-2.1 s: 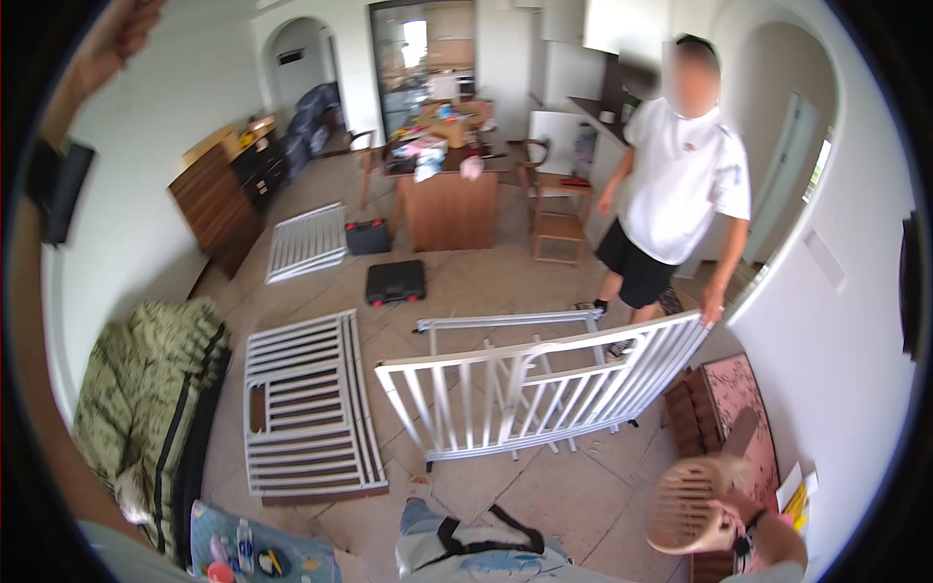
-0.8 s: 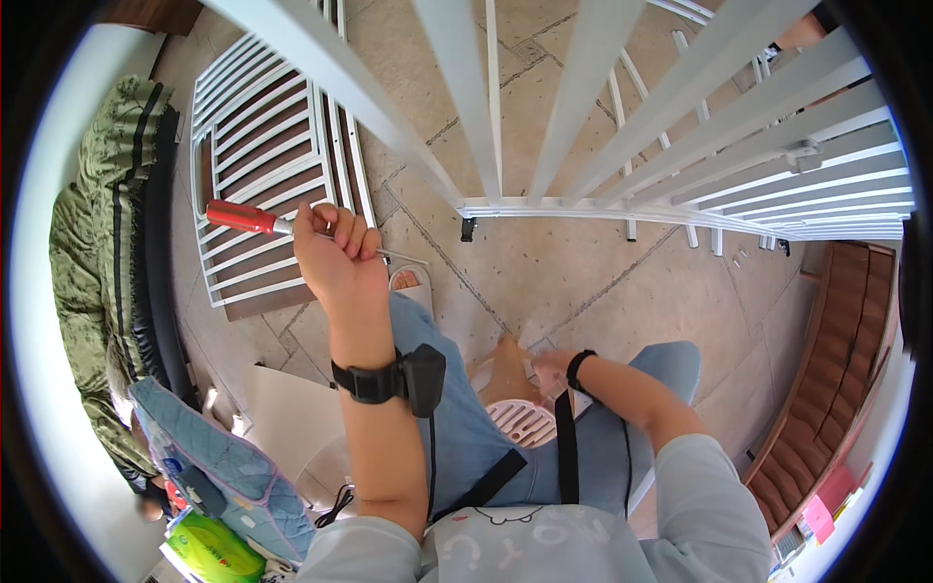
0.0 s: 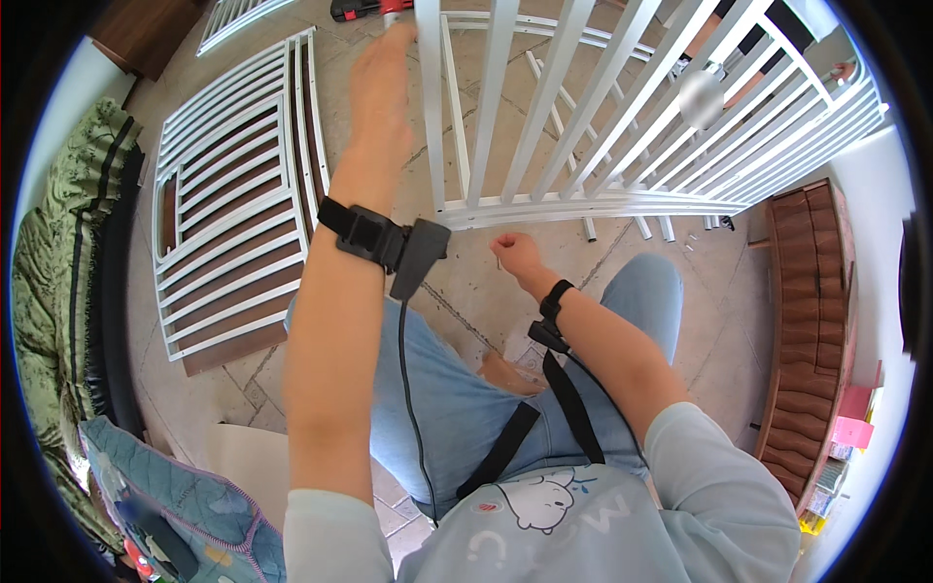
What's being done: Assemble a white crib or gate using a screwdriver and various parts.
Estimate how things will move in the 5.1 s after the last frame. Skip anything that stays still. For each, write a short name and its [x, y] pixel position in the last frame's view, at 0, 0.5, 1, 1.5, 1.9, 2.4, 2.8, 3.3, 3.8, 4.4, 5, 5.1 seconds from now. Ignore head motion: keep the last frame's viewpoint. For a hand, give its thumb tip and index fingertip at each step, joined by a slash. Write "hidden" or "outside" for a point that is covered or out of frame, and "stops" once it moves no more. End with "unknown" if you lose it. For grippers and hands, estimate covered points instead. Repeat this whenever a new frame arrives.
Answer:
red-handled screwdriver: [391, 20] [460, 36] [391, 222] [435, 184] [435, 184] [435, 184] [435, 184] [435, 184] [435, 184] hidden hidden hidden
small metal hex key: [499, 259] [472, 239] [471, 237] [463, 237] [461, 237] [463, 231] [463, 230] [462, 229] [456, 226] [462, 236] [485, 227] [481, 225]
white slatted crib side with casters: [663, 117] [654, 110] [648, 126] [648, 126] [653, 123] [655, 131] [652, 134] [648, 138] [647, 139] [645, 140] [647, 139] [654, 139]
left hand: [411, 30]/[418, 38] [481, 65]/[447, 85] [397, 244]/[398, 246] [408, 115]/[419, 108] [380, 47]/[436, 102] [392, 51]/[436, 98] [397, 53]/[438, 98] [397, 51]/[436, 96] [388, 51]/[440, 95] [398, 57]/[438, 102] [397, 60]/[437, 106] [405, 56]/[444, 104]
right hand: [493, 241]/[495, 246] [478, 234]/[474, 235] [479, 230]/[473, 232] [475, 231]/[471, 232] [474, 228]/[469, 228] [472, 229]/[468, 227] [473, 227]/[469, 227] [471, 227]/[468, 225] [457, 222]/[456, 226] [455, 235]/[456, 238] [490, 223]/[492, 225] [476, 225]/[480, 226]

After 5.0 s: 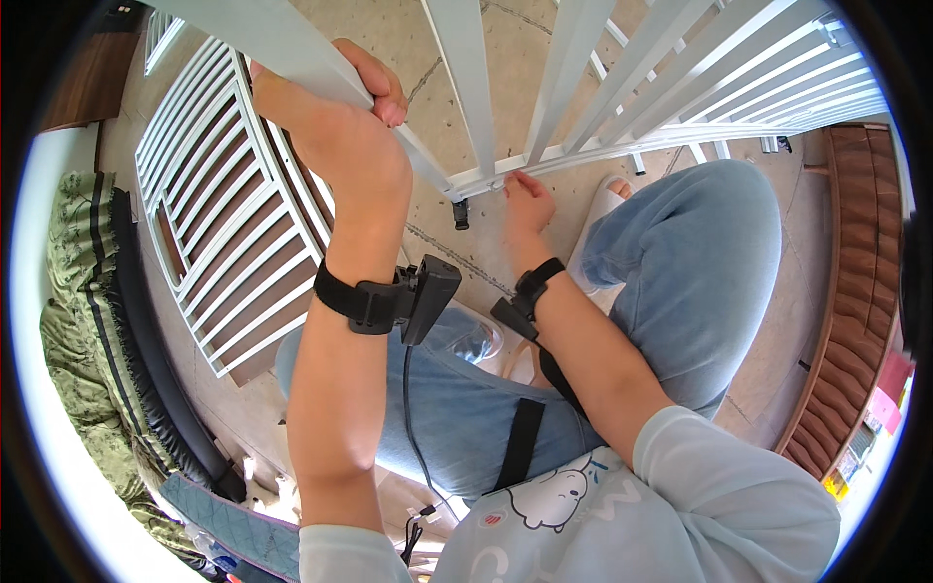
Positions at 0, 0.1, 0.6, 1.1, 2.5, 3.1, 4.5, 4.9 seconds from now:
small metal hex key: [506, 179] [501, 180] [501, 192] [495, 188] [499, 218] [493, 207] [495, 196] [498, 205]
left hand: [261, 62]/[370, 97] [271, 48]/[380, 89] [273, 55]/[384, 95] [270, 52]/[382, 93] [274, 36]/[370, 74] [276, 32]/[379, 70] [280, 28]/[373, 59] [262, 11]/[368, 31]
right hand: [512, 174]/[514, 175] [494, 181]/[499, 181] [500, 195]/[504, 190] [500, 183]/[492, 186] [497, 226]/[504, 224] [498, 201]/[498, 202] [499, 199]/[492, 198] [498, 210]/[491, 209]

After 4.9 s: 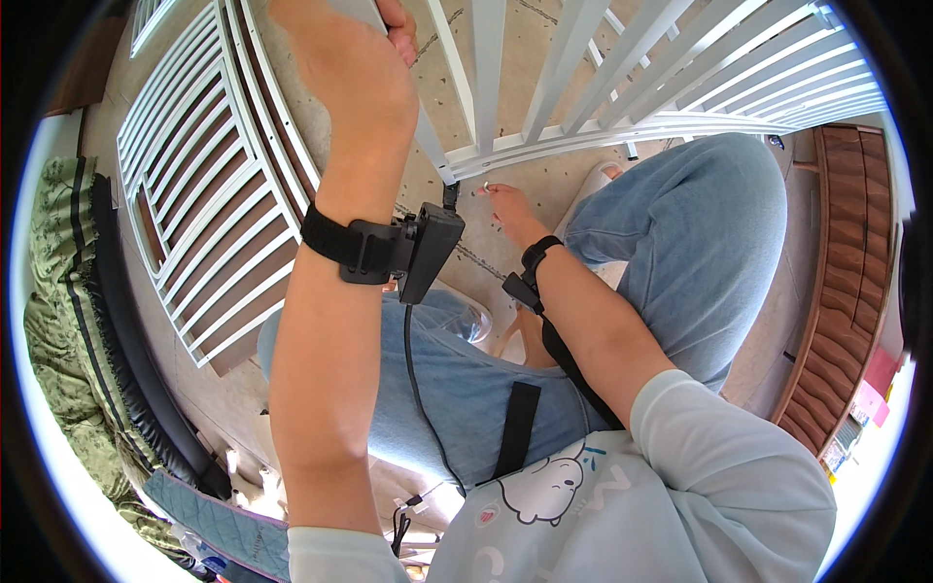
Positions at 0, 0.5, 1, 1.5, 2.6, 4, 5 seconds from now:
white slatted crib side with casters: [700, 58] [694, 57] [671, 53] [661, 50] [654, 49] [630, 39] [640, 48]
left hand: outside outside/[365, 6] outside/[369, 10] outside/[371, 3] outside/[365, 9] outside outside
right hand: [485, 192]/[477, 191] [481, 183]/[488, 185] [481, 183]/[485, 179] [485, 178]/[486, 177] [484, 172]/[488, 176] [486, 180]/[480, 183] [482, 181]/[479, 180]

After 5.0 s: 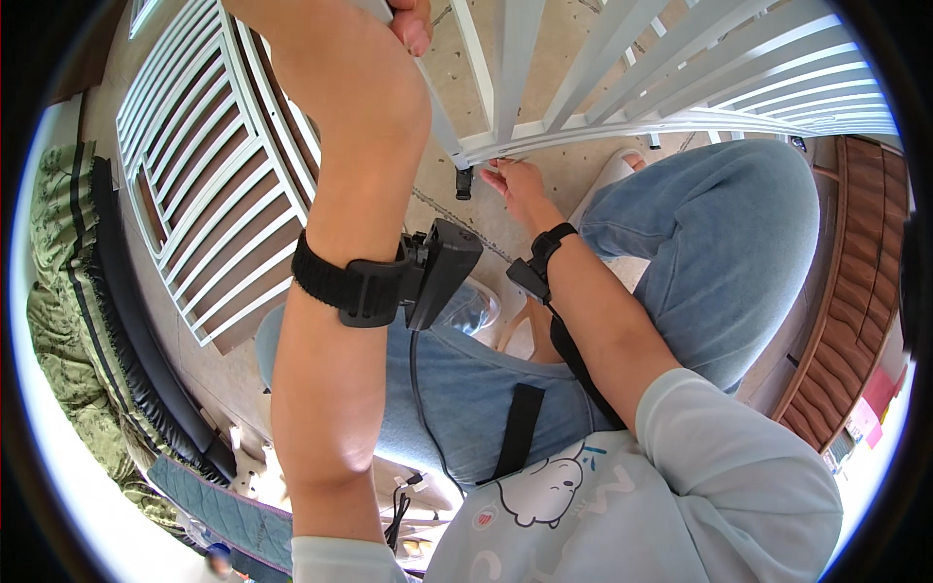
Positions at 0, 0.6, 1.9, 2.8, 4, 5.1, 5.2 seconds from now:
small metal hex key: [490, 166] [501, 163] [506, 152] [502, 162] [497, 167] [519, 164] [515, 164]
white slatted crib side with casters: [717, 55] [725, 65] [714, 66] [748, 71] [756, 70] [769, 77] [766, 75]
left hand: outside outside outside outside outside/[381, 10] outside/[394, 5] outside/[388, 15]
right hand: [499, 160]/[496, 159] [503, 161]/[500, 161] [502, 162]/[507, 158] [502, 155]/[503, 161] [504, 166]/[500, 166] [523, 158]/[527, 158] [519, 161]/[524, 161]

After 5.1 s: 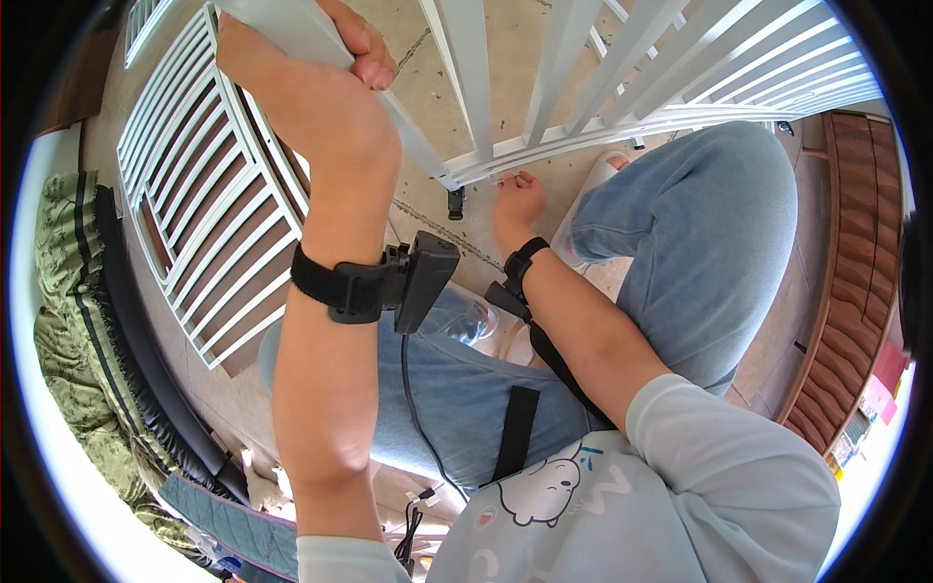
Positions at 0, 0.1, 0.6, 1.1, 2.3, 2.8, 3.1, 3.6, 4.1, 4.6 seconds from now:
small metal hex key: [503, 178] [499, 178] [465, 197] [483, 193] [497, 186] [482, 188] [490, 189] [502, 190] stops
white slatted crib side with casters: [700, 52] [695, 51] [722, 67] [710, 53] [705, 47] [709, 25] outside outside outside outside
left hand: [244, 7]/[349, 49] [239, 22]/[346, 59] [209, 55]/[327, 88] [225, 45]/[342, 80] [237, 19]/[356, 63] [235, 36]/[349, 66] [283, 24]/[384, 41] outside/[416, 41] outside/[424, 39] outside
right hand: [506, 172]/[511, 172] [503, 176]/[508, 175] [460, 200]/[465, 198] [477, 193]/[487, 196] [510, 180]/[512, 182] [482, 186]/[486, 189] [471, 194]/[477, 190] [479, 197]/[482, 192] [488, 167]/[488, 165] [536, 168]/[533, 167]

